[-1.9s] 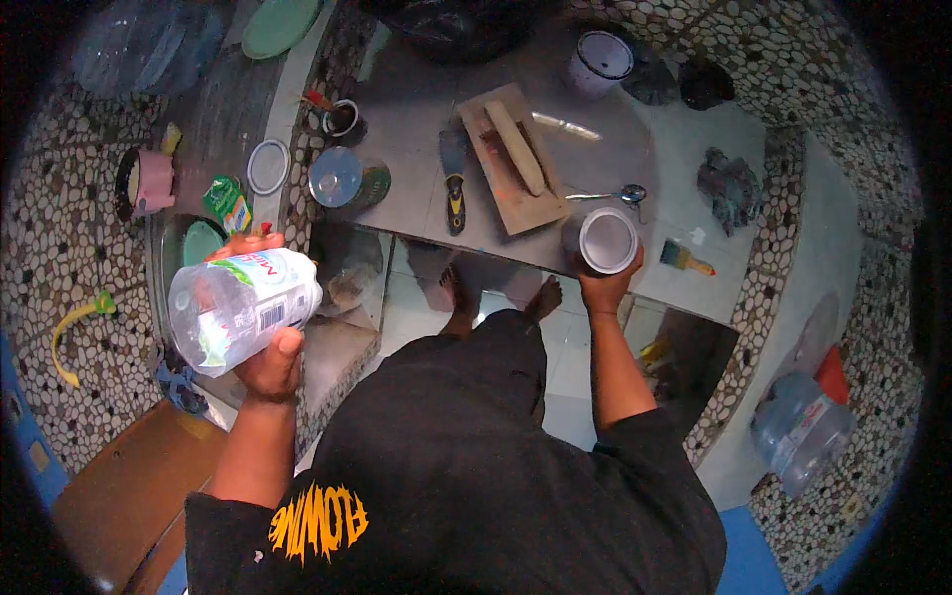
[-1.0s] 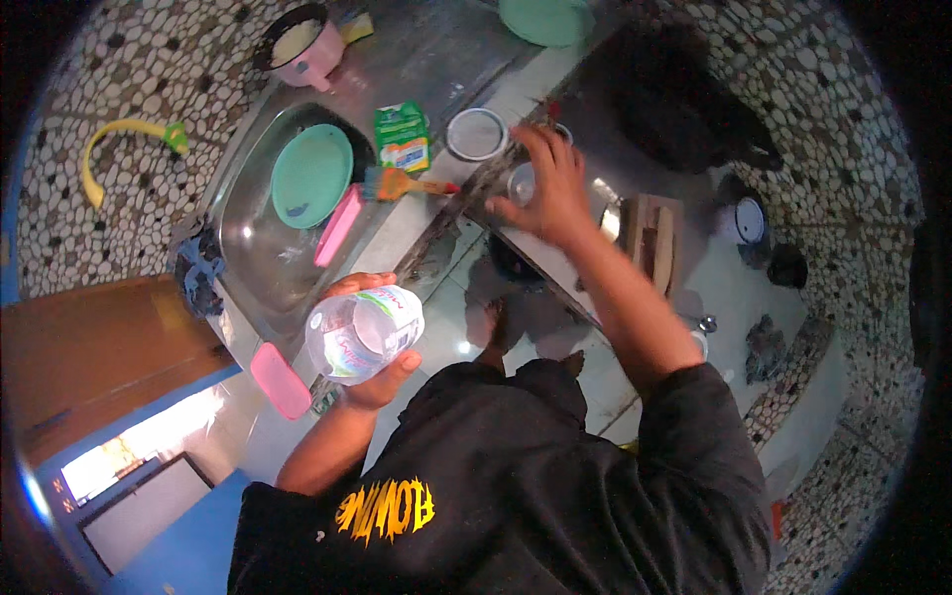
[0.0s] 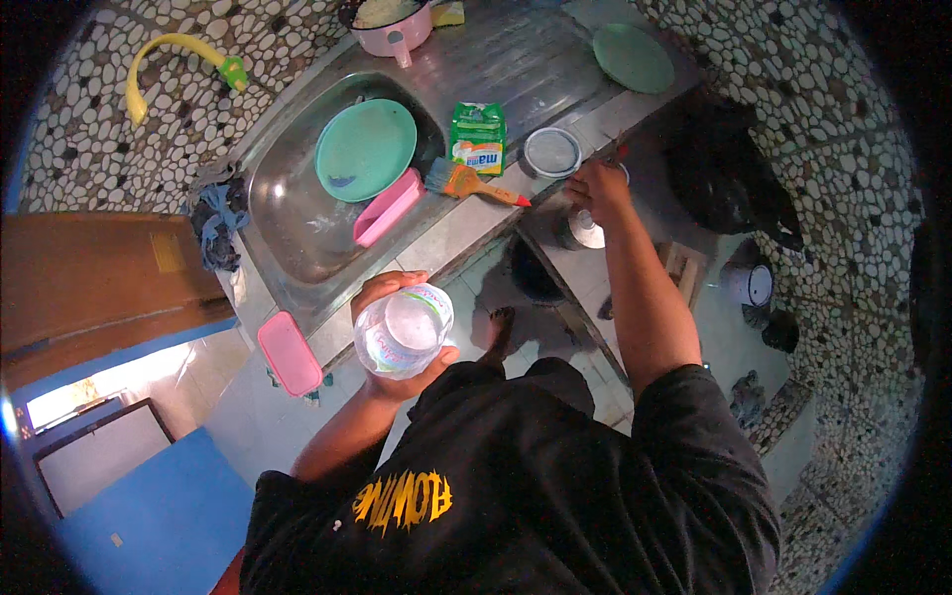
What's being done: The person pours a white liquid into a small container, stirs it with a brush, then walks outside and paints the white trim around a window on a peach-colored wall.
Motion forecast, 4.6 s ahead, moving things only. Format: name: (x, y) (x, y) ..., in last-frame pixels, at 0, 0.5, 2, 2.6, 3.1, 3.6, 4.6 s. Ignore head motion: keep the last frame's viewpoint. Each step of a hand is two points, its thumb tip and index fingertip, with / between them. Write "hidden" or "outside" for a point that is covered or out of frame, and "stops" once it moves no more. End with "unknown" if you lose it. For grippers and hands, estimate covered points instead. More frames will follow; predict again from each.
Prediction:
cut clear plastic bottle with label: (403, 329) (406, 329) (553, 295) (548, 295) (543, 297) (543, 305) (470, 328)
round white-rimmed tub lid: (552, 152) (557, 143) (712, 412) (694, 399) stops
left hand: (458, 361)/(391, 279) (459, 358)/(395, 279) (568, 346)/(574, 251) (566, 348)/(568, 250) (563, 347)/(557, 250) (568, 358)/(550, 254) (514, 357)/(470, 284)
right hand: (580, 164)/(576, 166) (585, 154)/(592, 146) (707, 424)/(721, 414) (681, 408)/(694, 394) (701, 382)/(722, 382) (688, 364)/(715, 361) (580, 226)/(582, 214)

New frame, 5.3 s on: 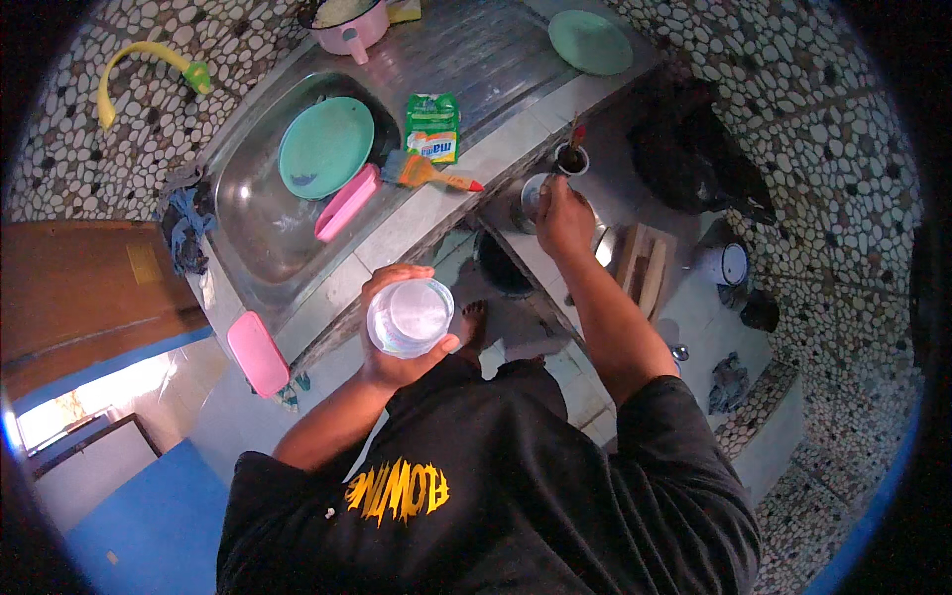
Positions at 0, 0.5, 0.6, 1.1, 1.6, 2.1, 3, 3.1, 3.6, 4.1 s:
cut clear plastic bottle with label: (411, 315) (402, 332) (400, 333) (395, 333) (425, 300) (447, 240) (405, 195) (404, 196) (408, 198) (420, 193)
metal can with green label: (530, 208) (530, 208) (530, 208) (548, 202) (579, 194) (553, 161) (375, 135) (369, 133) (391, 128) (429, 67)
translucent plastic can lid: (540, 196) (529, 128) (530, 131) hidden hidden hidden hidden hidden hidden hidden
left hand: (458, 339)/(406, 275) (449, 355)/(397, 291) (449, 355)/(396, 291) (449, 353)/(385, 290) (475, 324)/(404, 263) (478, 289)/(425, 210) (442, 254)/(382, 161) (441, 257)/(382, 162) (447, 261)/(385, 162) (460, 258)/(387, 156)
right hand: (542, 198)/(553, 186) (507, 138)/(511, 131) (517, 133)/(523, 123) (518, 230)/(572, 192) (551, 230)/(610, 168) (585, 214)/(597, 53) (497, 150)/(337, 26) (497, 147)/(328, 23) (517, 150)/(320, 40) (526, 134)/(317, 82)

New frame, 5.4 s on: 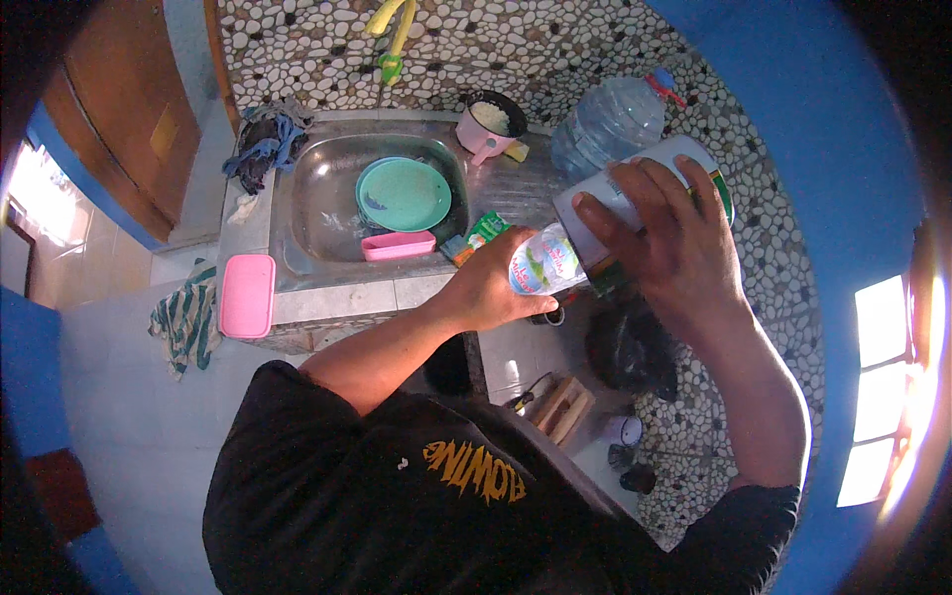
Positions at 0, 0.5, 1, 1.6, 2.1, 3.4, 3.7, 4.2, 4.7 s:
left hand: (554, 312)/(536, 231) (557, 297)/(545, 224) (554, 292)/(534, 212) (546, 290)/(529, 211) (549, 295)/(533, 214) (542, 305)/(522, 224) stops
right hand: (625, 243)/(585, 201) (635, 227)/(595, 188) (632, 224)/(590, 184) (630, 218)/(589, 180) (632, 226)/(594, 177) (623, 240)/(575, 192) (621, 236)/(572, 190) (622, 232)/(573, 187) (631, 236)/(580, 191)

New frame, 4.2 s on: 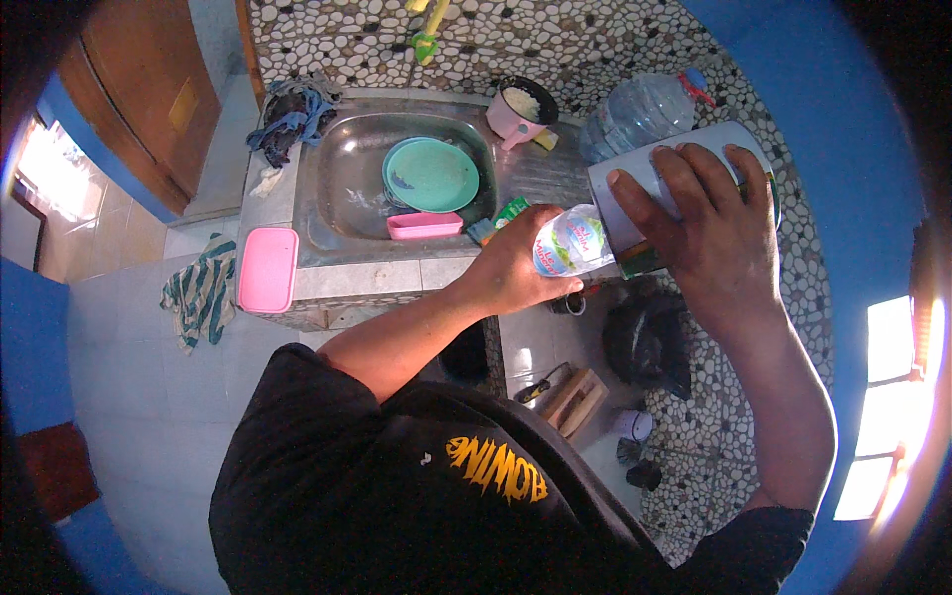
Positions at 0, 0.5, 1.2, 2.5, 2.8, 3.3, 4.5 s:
cut clear plastic bottle with label: (573, 242) (575, 246) (578, 244) (600, 255) (600, 252) (599, 246) (565, 262)
metal can with green label: (683, 199) (686, 204) (678, 204) (699, 222) (702, 219) (706, 211) (697, 212)
left hand: (574, 288)/(561, 212) (577, 292)/(561, 211) (580, 290)/(565, 215) (598, 300)/(591, 224) (597, 297)/(594, 222) (594, 291)/(588, 220) (581, 297)/(574, 218)
right hand: (663, 225)/(622, 177) (672, 230)/(629, 182) (668, 227)/(627, 173) (699, 238)/(676, 190) (699, 242)/(671, 178) (707, 226)/(669, 174) (674, 241)/(645, 190)

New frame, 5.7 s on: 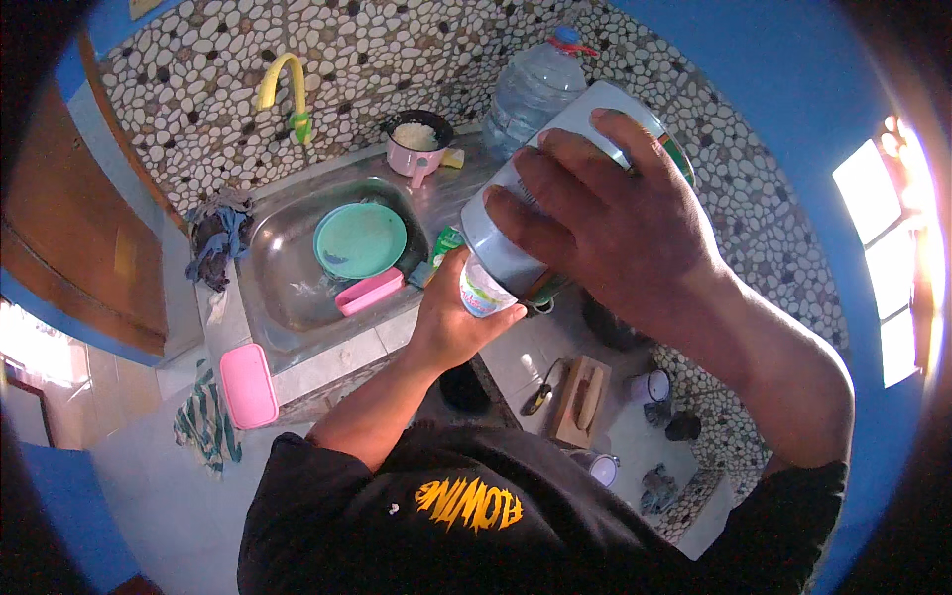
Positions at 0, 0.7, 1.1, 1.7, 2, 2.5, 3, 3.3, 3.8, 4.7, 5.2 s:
cut clear plastic bottle with label: (483, 292) (493, 282) (512, 271) (518, 266) (519, 268) (518, 271) (518, 270) (515, 272) (505, 279) (486, 292) (487, 295)
metal can with green label: (576, 193) (584, 199) (590, 196) (592, 191) (596, 193) (597, 196) (596, 197) (590, 202) stops
right hand: (559, 227)/(506, 201) (578, 233)/(523, 197) (594, 225)/(534, 186) (589, 215)/(538, 185) (590, 216)/(538, 186) (593, 220)/(544, 190) (589, 223)/(538, 192) (594, 225)/(529, 190) (585, 235)/(522, 201) (558, 231)/(505, 208) (560, 232)/(510, 211)

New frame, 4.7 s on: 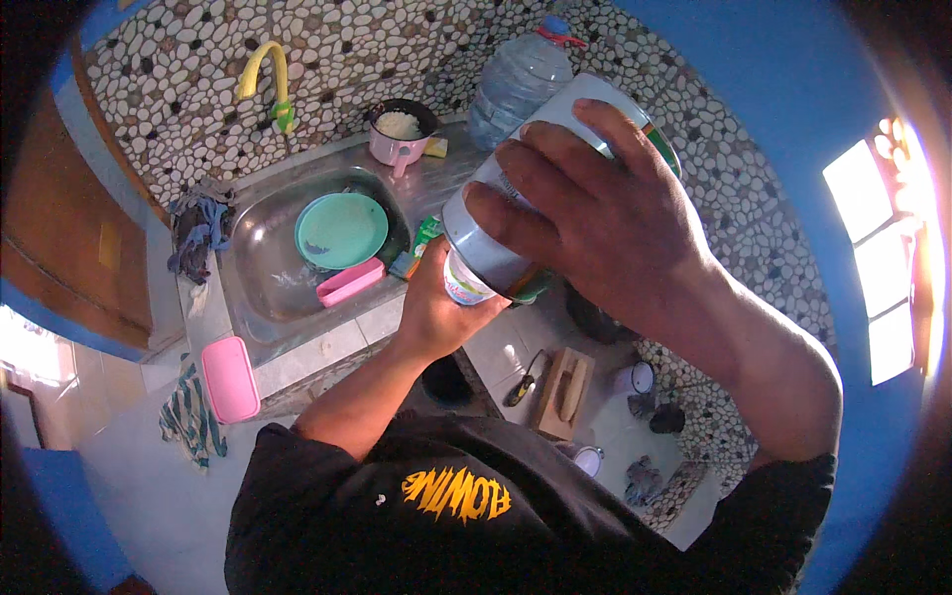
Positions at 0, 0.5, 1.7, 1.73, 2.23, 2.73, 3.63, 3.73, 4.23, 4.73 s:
metal can with green label: (559, 187) (564, 192) (562, 188) (563, 188) (567, 190) (569, 190) (573, 188) (573, 189) (570, 190) (549, 230)

